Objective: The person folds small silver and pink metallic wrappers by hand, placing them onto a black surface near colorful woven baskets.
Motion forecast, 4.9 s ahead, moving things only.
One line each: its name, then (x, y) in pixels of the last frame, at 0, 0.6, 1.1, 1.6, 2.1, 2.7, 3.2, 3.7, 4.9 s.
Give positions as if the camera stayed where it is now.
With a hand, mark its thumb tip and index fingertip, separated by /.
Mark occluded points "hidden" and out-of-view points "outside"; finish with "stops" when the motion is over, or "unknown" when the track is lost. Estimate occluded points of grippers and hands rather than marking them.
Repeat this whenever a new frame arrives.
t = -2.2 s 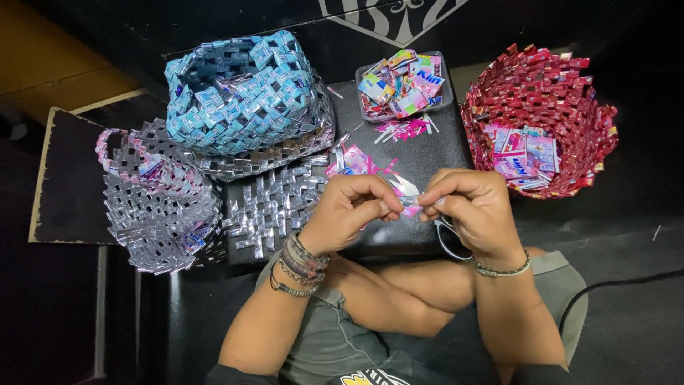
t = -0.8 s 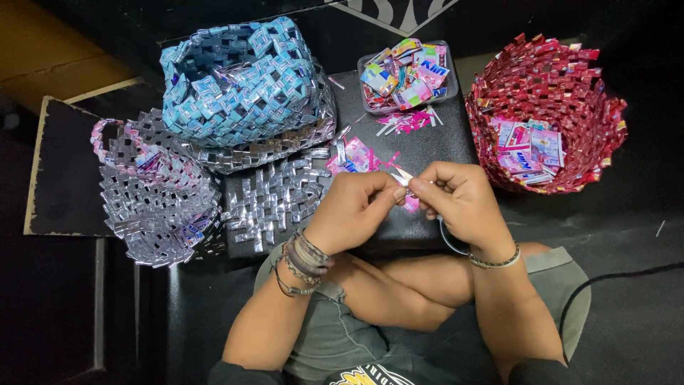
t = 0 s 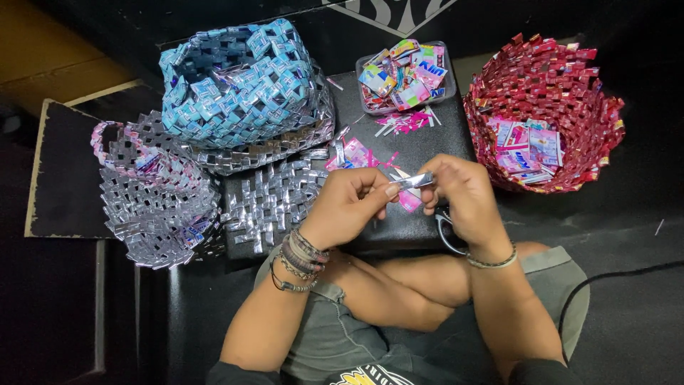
small silver and pink foil wrapper: (413, 182) (411, 190) (415, 188) (423, 186) (427, 184) (420, 182) (401, 169) (402, 159) (396, 160)
left hand: (393, 189)/(393, 202) (399, 181)/(407, 209) (405, 171)/(411, 215) (413, 184)/(399, 220) (417, 196)/(405, 228) (411, 192)/(402, 223) (381, 167)/(385, 188) (405, 175)/(404, 160) (388, 165)/(391, 163)
right hand: (438, 161)/(420, 183) (413, 178)/(416, 193) (421, 174)/(423, 188) (427, 170)/(428, 187) (442, 156)/(440, 193) (430, 160)/(429, 182) (419, 169)/(410, 156) (428, 160)/(424, 153) (405, 163)/(404, 155)

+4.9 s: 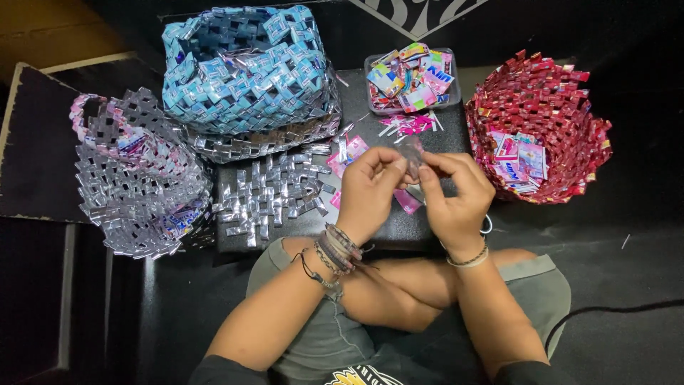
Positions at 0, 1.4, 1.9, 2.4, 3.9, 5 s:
small silver and pink foil wrapper: (411, 159) (422, 179) (412, 191) (412, 187) (414, 197) (413, 183)
left hand: (401, 164)/(403, 162) (408, 174)/(408, 175) (401, 184)/(393, 180) (399, 182)/(406, 169) (399, 195)/(392, 205) (404, 178)/(401, 182)
right hand: (423, 163)/(423, 155) (428, 180)/(438, 173) (433, 189)/(447, 190) (431, 179)/(436, 175) (425, 210)/(423, 189) (426, 177)/(424, 186)

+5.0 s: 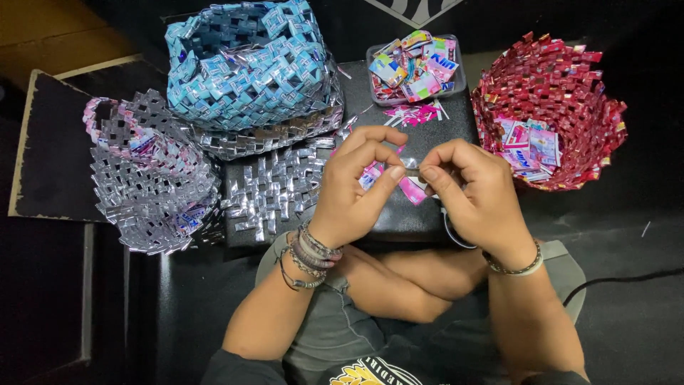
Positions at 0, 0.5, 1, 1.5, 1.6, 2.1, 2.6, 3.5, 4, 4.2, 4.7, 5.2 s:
small silver and pink foil wrapper: (411, 171) (409, 147) (417, 170) (437, 175) (437, 172) (425, 160) (436, 167) (429, 172) (417, 167) (424, 164) (425, 166) (418, 159)
left hand: (401, 166)/(399, 171) (396, 155)/(395, 156) (433, 180)/(421, 156) (424, 173)/(433, 159) (427, 175)/(432, 159) (410, 166)/(416, 152) (420, 176)/(431, 164) (421, 176)/(423, 178) (415, 178)/(414, 168) (411, 171)/(412, 165) (408, 166)/(413, 165) (412, 165)/(414, 141)
right hand: (425, 165)/(424, 175) (437, 159)/(429, 140) (421, 170)/(424, 146) (419, 176)/(416, 153) (418, 175)/(417, 150) (426, 173)/(436, 142) (435, 172)/(440, 160) (432, 172)/(432, 178) (437, 168)/(447, 158) (434, 166)/(438, 158) (441, 161)/(432, 162) (443, 166)/(439, 159)

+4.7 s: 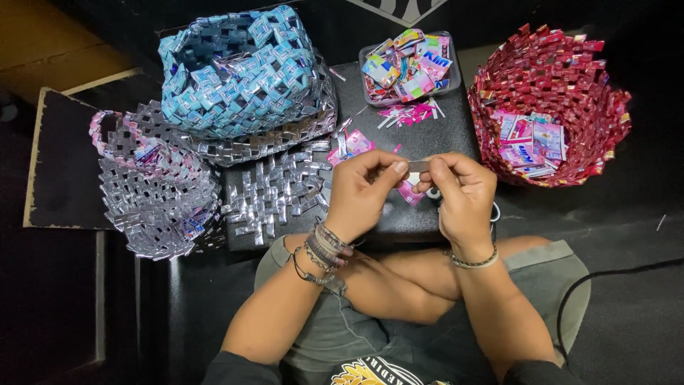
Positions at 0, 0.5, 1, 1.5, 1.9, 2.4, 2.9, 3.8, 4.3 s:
small silver and pink foil wrapper: (419, 166) (411, 159) (412, 163) (411, 166) (403, 164) (411, 164) (409, 157) (416, 165) (421, 171)
left hand: (401, 166)/(406, 165) (404, 166)/(405, 142) (407, 166)/(406, 172) (388, 156)/(409, 173) (382, 155)/(403, 170) (409, 168)/(408, 149) (397, 161)/(397, 148) (410, 173)/(412, 159) (410, 177)/(416, 169)
right hand: (435, 160)/(427, 161) (437, 165)/(433, 158) (422, 169)/(421, 167) (438, 163)/(425, 172) (417, 169)/(421, 161) (432, 172)/(436, 160) (424, 166)/(435, 148) (427, 173)/(437, 160) (427, 174)/(430, 168)

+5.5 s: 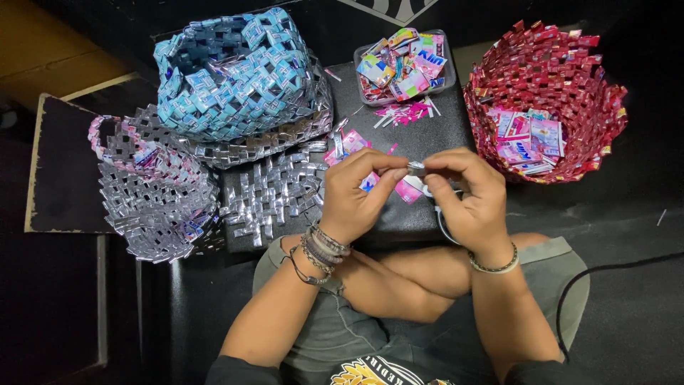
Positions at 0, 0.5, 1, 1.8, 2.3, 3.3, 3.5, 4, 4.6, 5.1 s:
left hand: (402, 168)/(407, 161) (404, 171)/(407, 173) (411, 174)/(414, 172) (409, 171)/(409, 167) (401, 170)/(401, 164) (400, 168)/(401, 166) (402, 166)/(400, 150) (399, 166)/(400, 152) (399, 172)/(410, 166) (400, 173)/(403, 174)
right hand: (429, 172)/(427, 164) (417, 173)/(419, 173) (426, 170)/(428, 173) (420, 166)/(420, 166) (438, 156)/(423, 154) (444, 152)/(432, 152) (436, 161)/(433, 154) (422, 169)/(426, 158) (415, 173)/(419, 170) (425, 170)/(424, 174)

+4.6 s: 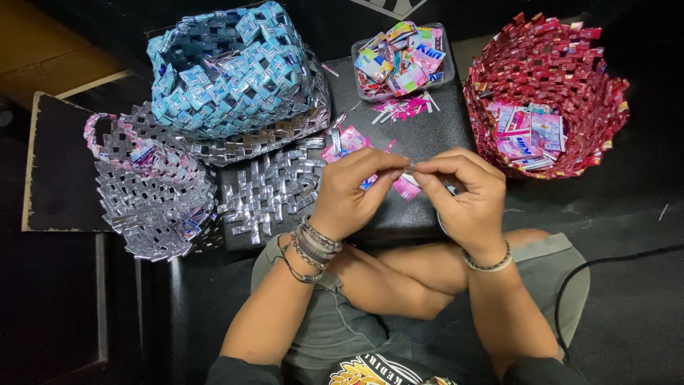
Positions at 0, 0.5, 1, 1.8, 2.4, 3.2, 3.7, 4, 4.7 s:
small silver and pink foil wrapper: (410, 168) (411, 171) (408, 173) (413, 149) (423, 159) (416, 164) (409, 171) (403, 166) (417, 168)
left hand: (398, 169)/(409, 162) (399, 170)/(402, 171) (388, 165)/(387, 148) (410, 166)/(413, 145) (406, 164)/(412, 155) (397, 164)/(412, 160) (401, 167)/(403, 171) (397, 167)/(402, 157) (401, 168)/(412, 166)
right hand: (415, 170)/(419, 167) (425, 167)/(424, 170) (409, 176)/(404, 167) (410, 167)/(417, 141) (430, 162)/(428, 145) (424, 163)/(422, 166) (418, 168)/(414, 166) (412, 172)/(410, 167) (425, 167)/(425, 165)

